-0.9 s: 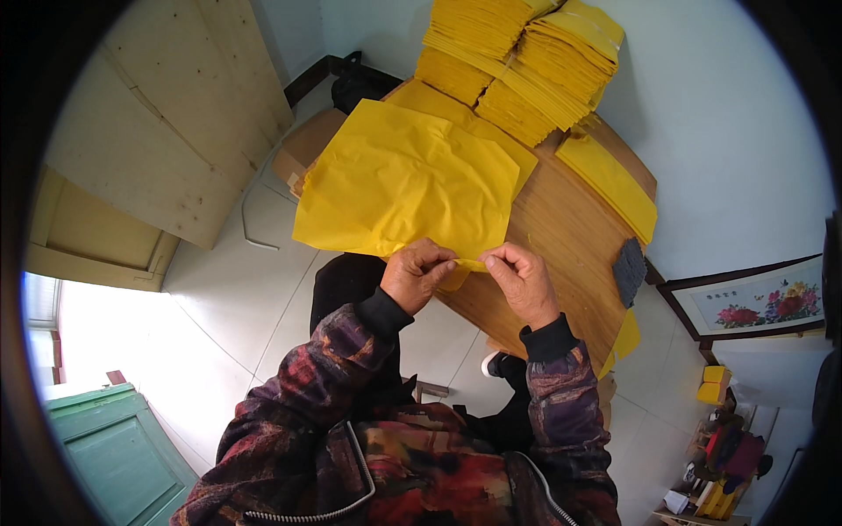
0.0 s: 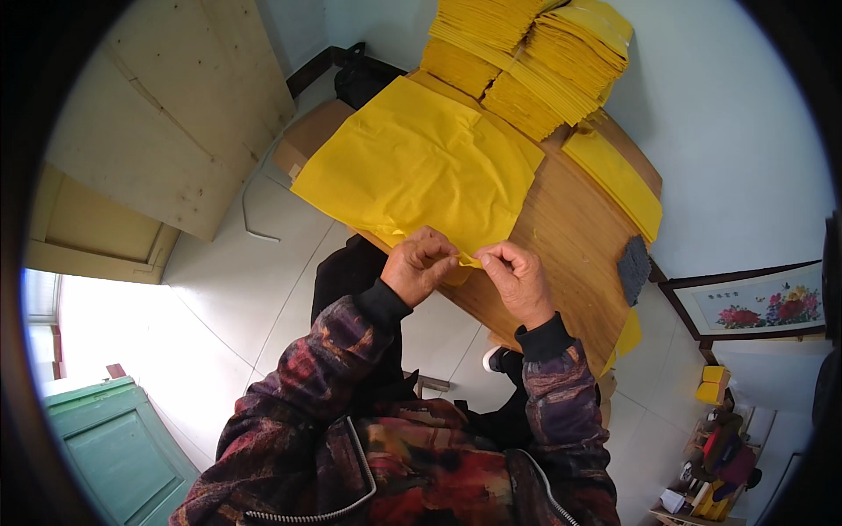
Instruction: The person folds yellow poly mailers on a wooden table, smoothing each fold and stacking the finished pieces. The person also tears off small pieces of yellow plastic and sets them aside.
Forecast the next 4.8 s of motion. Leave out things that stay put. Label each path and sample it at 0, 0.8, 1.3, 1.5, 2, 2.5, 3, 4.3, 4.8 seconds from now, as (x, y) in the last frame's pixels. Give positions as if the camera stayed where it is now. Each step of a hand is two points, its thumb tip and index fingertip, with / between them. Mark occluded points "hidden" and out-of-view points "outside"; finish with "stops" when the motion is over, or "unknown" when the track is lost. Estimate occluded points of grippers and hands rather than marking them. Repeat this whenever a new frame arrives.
yellow plastic mailer sheets: (418, 171) (416, 171) (434, 171) (434, 172) (418, 171) (419, 171) (416, 168) (428, 157) (426, 152)
left hand: (454, 264)/(453, 258) (449, 253)/(447, 253) (434, 246)/(435, 250) (429, 244)/(431, 248) (444, 243)/(443, 247) (447, 245)/(446, 250) (449, 250)/(450, 249) (414, 234)/(426, 227) (421, 224)/(430, 220)
right hand: (484, 256)/(483, 263) (472, 267)/(480, 262) (572, 265)/(585, 251) (628, 285)/(638, 279) (628, 280)/(634, 283) (478, 271)/(488, 262) (470, 265)/(480, 260) (468, 283)/(463, 267) (468, 275)/(469, 270)

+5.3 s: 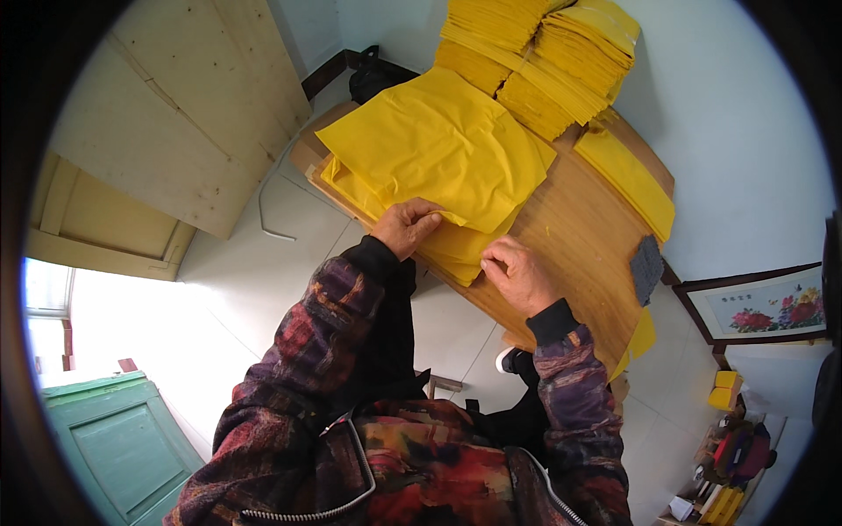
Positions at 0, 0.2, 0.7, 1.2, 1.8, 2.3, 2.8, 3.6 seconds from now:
left hand: (438, 218)/(442, 217) (439, 218)/(443, 217) (443, 223)/(446, 217) (459, 222)/(453, 223) (446, 236)/(448, 227) (438, 228)/(442, 221) (441, 225)/(448, 226) (450, 243)/(453, 234)
right hand: (485, 262)/(488, 260) (485, 258)/(489, 255) (486, 236)/(493, 234) (490, 233)/(495, 229) (486, 234)/(492, 229) (494, 271)/(493, 257) (480, 273)/(483, 269) (483, 237)/(488, 238)

